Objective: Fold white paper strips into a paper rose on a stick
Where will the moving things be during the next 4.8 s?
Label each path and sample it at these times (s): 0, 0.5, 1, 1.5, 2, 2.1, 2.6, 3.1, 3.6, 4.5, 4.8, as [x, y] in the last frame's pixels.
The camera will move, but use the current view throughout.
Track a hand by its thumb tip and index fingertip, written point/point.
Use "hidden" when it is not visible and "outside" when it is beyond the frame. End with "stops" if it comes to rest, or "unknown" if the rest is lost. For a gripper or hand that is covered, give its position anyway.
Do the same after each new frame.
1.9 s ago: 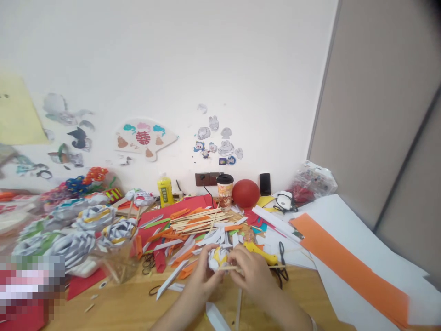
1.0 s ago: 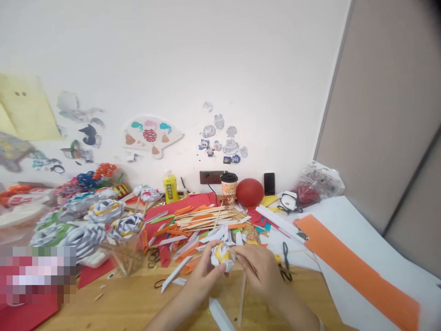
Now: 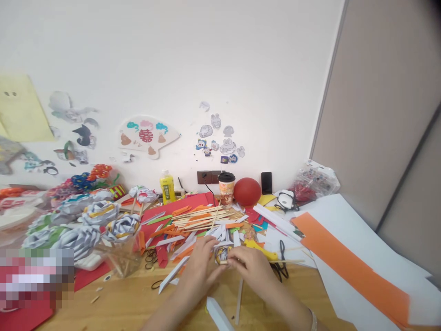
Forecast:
left hand: [222, 264]/[222, 245] [222, 260]/[224, 264] [222, 260]/[226, 263] [220, 261]/[222, 268] [219, 259]/[224, 267] [219, 260]/[223, 266] [219, 259]/[223, 266] [219, 260]/[222, 264] [218, 266]/[219, 269] [218, 263]/[220, 269] [217, 261]/[220, 266]

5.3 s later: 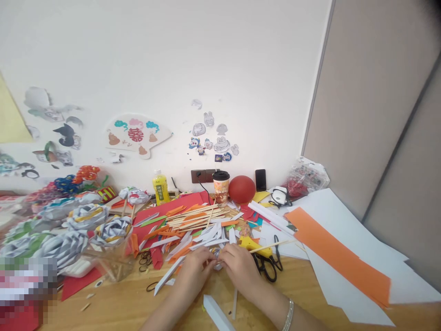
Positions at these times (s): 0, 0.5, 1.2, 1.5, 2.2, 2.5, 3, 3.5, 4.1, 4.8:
white and yellow paper rose: [217, 258] [216, 260] [216, 254] [217, 255] [217, 249] [217, 249] [217, 250] [217, 250] [218, 252] [214, 259]
left hand: [215, 260]/[218, 268] [212, 261]/[215, 267] [209, 259]/[215, 261] [209, 258]/[214, 263] [214, 255]/[218, 260] [212, 256]/[217, 261] [212, 256]/[214, 264] [213, 258]/[215, 264] [214, 258]/[215, 264] [215, 268]/[220, 250]

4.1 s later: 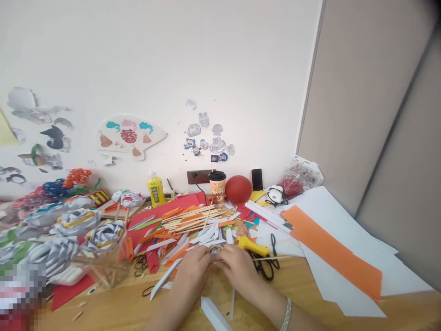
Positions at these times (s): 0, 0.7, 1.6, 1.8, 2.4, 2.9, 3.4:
white and yellow paper rose: [215, 253] [211, 260] [213, 266] [213, 264] [208, 256] [207, 263] [211, 262]
left hand: [211, 260]/[212, 266] [212, 270]/[218, 251] [219, 277]/[221, 251] [215, 278]/[216, 244] [210, 263]/[209, 239] [215, 272]/[216, 250] [217, 280]/[215, 244]
right hand: [221, 261]/[217, 263] [223, 260]/[218, 262] [219, 270]/[218, 272] [221, 268]/[220, 269] [220, 264]/[215, 260] [221, 273]/[215, 273] [220, 269]/[220, 272]

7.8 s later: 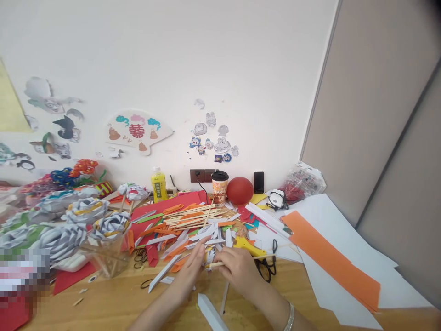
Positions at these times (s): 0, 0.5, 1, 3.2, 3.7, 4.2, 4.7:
white and yellow paper rose: [212, 255] [212, 255] [211, 256] [211, 257] [213, 264] [214, 259] [215, 258]
long wooden skewer: [247, 258] [248, 259] [247, 260] [253, 258] [258, 252] stops
right hand: [214, 264]/[215, 266] [216, 262]/[215, 266] [219, 263]/[214, 268] [214, 265]/[221, 259] [220, 258]/[222, 261] [221, 258]/[222, 256] [224, 259]/[219, 258]

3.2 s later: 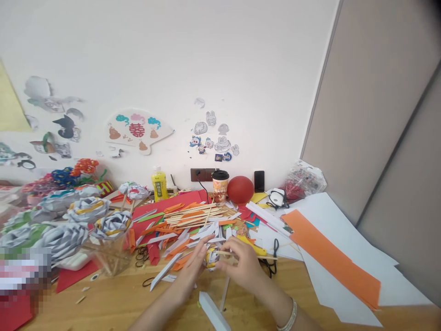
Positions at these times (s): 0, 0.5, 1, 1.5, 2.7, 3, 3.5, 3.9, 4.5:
long wooden skewer: [254, 257] [259, 251] [259, 249] [259, 249] [253, 256] [254, 258] [253, 256] [252, 256] [257, 255]
right hand: [215, 263]/[222, 257] [221, 256]/[223, 260] [222, 256]/[223, 255] [225, 257]/[220, 256] [225, 254]/[220, 254] [225, 252]/[221, 253] [222, 249]/[220, 251] [224, 246]/[224, 250] [227, 249]/[219, 246]

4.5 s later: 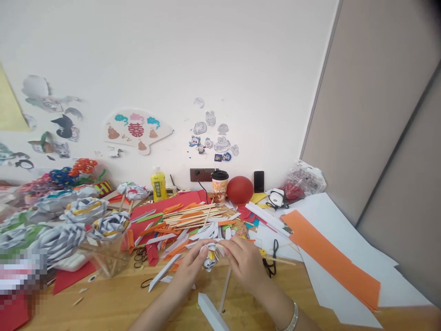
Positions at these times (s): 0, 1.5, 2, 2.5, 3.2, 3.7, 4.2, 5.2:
white and yellow paper rose: [212, 255] [213, 266] [210, 262] [211, 257] [216, 262] [214, 264] [214, 262] [213, 256]
long wooden skewer: [256, 256] [260, 260] [267, 251] [302, 248] stops
left hand: [211, 245]/[217, 239] [212, 251]/[222, 246] [207, 246]/[219, 242] [210, 246]/[214, 241] [217, 253]/[219, 249] [217, 253]/[220, 247] [216, 253]/[220, 245] [208, 247]/[215, 240]
right hand: [226, 250]/[218, 246] [220, 255]/[218, 254] [233, 239]/[229, 238] [241, 232]/[239, 235] [223, 250]/[220, 258] [221, 251]/[219, 258] [222, 247]/[219, 251] [224, 248]/[220, 252]

